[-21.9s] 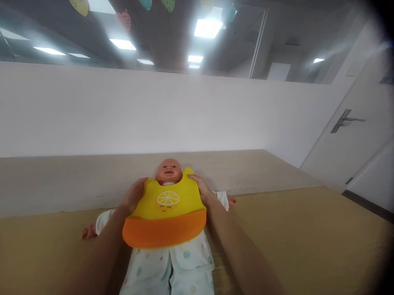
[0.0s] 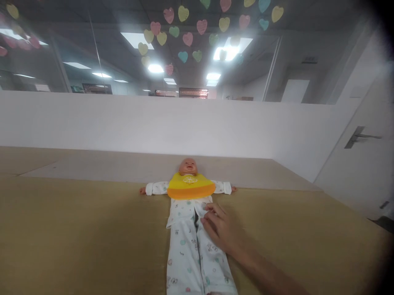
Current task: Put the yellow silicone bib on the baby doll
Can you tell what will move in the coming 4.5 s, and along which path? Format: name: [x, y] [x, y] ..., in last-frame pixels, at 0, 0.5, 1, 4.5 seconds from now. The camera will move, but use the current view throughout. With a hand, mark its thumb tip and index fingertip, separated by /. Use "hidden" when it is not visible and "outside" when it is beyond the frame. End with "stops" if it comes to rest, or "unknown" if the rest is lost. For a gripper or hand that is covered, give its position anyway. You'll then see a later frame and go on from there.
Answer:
right hand: [205, 219]/[204, 223] [215, 206]/[213, 212] [226, 199]/[223, 199] [201, 161]/[195, 166]

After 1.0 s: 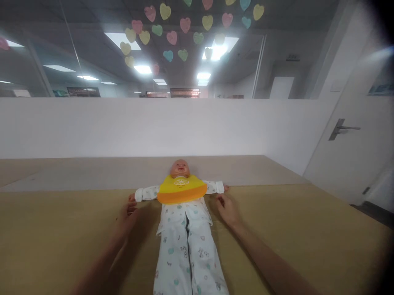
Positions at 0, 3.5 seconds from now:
left hand: [141, 208]/[138, 205] [167, 162]/[175, 170]
right hand: [219, 200]/[217, 201] [193, 163]/[187, 168]

